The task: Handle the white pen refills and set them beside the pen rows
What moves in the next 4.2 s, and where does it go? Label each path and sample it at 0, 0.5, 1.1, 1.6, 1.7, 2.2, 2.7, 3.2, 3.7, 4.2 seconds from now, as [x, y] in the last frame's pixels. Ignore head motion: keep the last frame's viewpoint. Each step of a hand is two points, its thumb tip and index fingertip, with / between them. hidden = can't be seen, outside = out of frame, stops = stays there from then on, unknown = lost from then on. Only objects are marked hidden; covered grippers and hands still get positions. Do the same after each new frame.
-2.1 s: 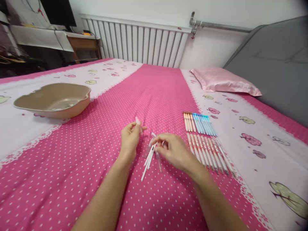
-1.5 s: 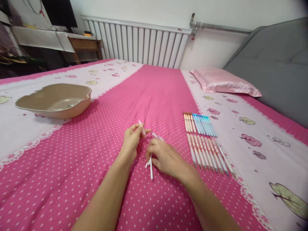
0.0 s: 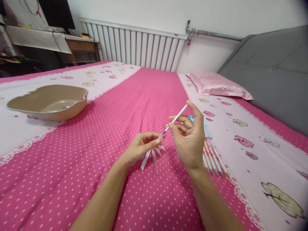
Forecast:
white pen refill: [176, 118] [158, 127] [142, 123] [143, 123] [143, 123] [154, 126] [156, 126] [157, 129] [160, 131] [159, 131]
translucent pen barrel: [155, 163] [155, 163] [155, 163] [155, 165] [154, 164] [171, 120] [176, 121] [184, 110] [181, 112] [167, 119]
pale pink pen grip tip: [160, 138] [154, 140] [143, 135] [143, 135] [143, 135] [150, 137] [151, 136] [152, 137] [154, 137] [156, 137]
left hand: [163, 142]/[165, 142] [159, 136]/[162, 135] [148, 128]/[147, 127] [148, 129]/[146, 129] [148, 129]/[146, 128] [157, 133]/[155, 132] [158, 134]/[157, 132] [159, 135]/[160, 135] [161, 137]/[163, 136] [161, 138]/[163, 139]
right hand: [173, 124]/[190, 101] [163, 129]/[160, 115] [164, 142]/[160, 139] [160, 157]/[152, 161] [160, 157]/[153, 160] [167, 125]/[171, 112] [175, 119]/[173, 108] [182, 114]/[178, 110] [178, 116]/[174, 112] [162, 124]/[161, 119]

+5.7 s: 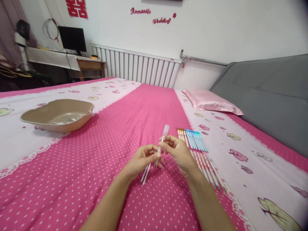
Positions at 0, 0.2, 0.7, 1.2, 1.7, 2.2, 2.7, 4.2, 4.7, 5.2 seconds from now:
translucent pen barrel: [164, 136] [163, 136] [163, 135] [163, 136] [163, 136] [163, 136] [163, 136] [160, 137] [159, 138] [153, 132]
left hand: [164, 155]/[163, 155] [165, 157]/[162, 156] [162, 152]/[165, 154] [164, 155]/[164, 155] [163, 154]/[165, 155] [162, 153]/[165, 155] [163, 153]/[164, 155] [165, 157]/[161, 157] [165, 156]/[158, 157] [160, 147]/[162, 146]
right hand: [159, 143]/[161, 141] [158, 144]/[162, 143] [163, 141]/[159, 132] [157, 146]/[159, 136] [160, 144]/[160, 134] [161, 142]/[160, 133] [164, 140]/[161, 132] [159, 147]/[156, 137] [156, 146]/[155, 140] [157, 142]/[158, 136]

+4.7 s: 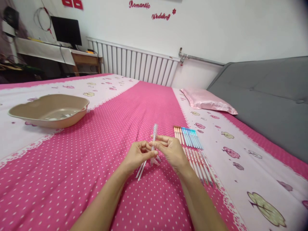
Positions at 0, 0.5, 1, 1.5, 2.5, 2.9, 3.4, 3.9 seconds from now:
translucent pen barrel: [155, 135] [149, 129] [141, 127] [144, 125] [216, 167] [220, 172] stops
pale pink pen grip tip: [153, 155] [152, 149] [150, 145] [152, 141] hidden hidden hidden hidden
left hand: [160, 153]/[153, 154] [155, 144]/[157, 143] [149, 138]/[152, 135] [139, 134]/[141, 129] [110, 205]/[105, 178] [110, 208]/[105, 181] outside/[110, 190] outside/[113, 187]
right hand: [151, 143]/[150, 137] [153, 139]/[153, 133] [148, 147]/[150, 143] [152, 146]/[153, 142] [223, 183]/[221, 178] [235, 197]/[234, 188] outside outside

